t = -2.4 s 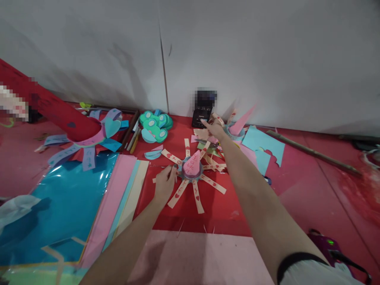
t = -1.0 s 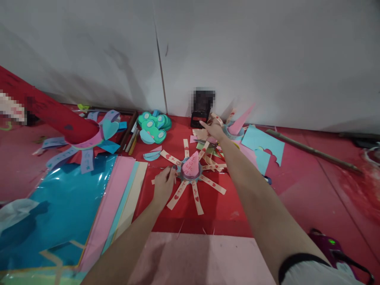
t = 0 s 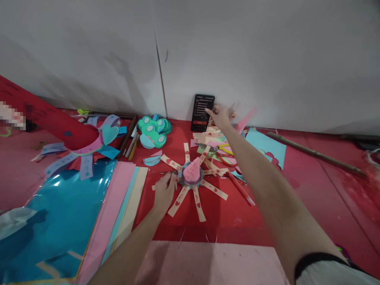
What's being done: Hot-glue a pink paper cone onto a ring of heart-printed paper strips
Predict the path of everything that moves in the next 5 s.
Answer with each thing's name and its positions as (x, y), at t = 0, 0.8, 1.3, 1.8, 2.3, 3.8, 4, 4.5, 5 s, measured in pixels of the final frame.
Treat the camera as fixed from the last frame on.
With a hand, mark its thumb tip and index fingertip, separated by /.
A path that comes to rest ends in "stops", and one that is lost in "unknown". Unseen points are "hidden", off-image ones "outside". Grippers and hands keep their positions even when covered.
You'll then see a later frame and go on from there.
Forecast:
right hand: (205, 107)/(209, 113) (208, 105)/(209, 114) (206, 108)/(210, 115) (203, 114)/(208, 115) (204, 112)/(209, 115) (202, 118)/(209, 117) stops

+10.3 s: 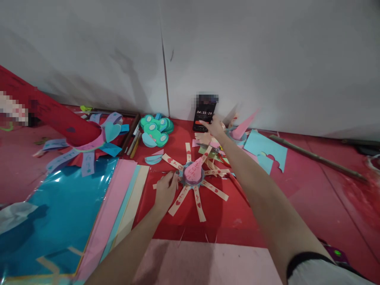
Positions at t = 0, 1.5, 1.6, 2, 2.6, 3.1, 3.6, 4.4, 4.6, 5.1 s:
left hand: (176, 174)/(177, 183) (176, 174)/(177, 183) (176, 174)/(177, 184) (176, 174)/(177, 183) (176, 174)/(177, 184) (176, 174)/(177, 183) (176, 174)/(177, 183) (175, 174)/(177, 183) (175, 174)/(177, 183) (184, 193)/(184, 188)
right hand: (199, 120)/(205, 117) (201, 122)/(205, 119) (201, 122)/(205, 119) (201, 124)/(207, 120) (200, 120)/(205, 117) (200, 121)/(204, 117) (205, 114)/(208, 121) (210, 117)/(210, 121) (221, 118)/(220, 124) unknown

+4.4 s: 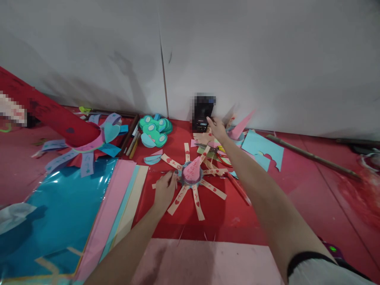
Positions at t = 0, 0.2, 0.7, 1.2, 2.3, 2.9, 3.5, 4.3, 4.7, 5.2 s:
left hand: (174, 174)/(176, 183) (174, 174)/(176, 182) (183, 192)/(183, 187) outside outside outside outside unknown
right hand: (208, 117)/(208, 122) (219, 118)/(218, 124) unknown

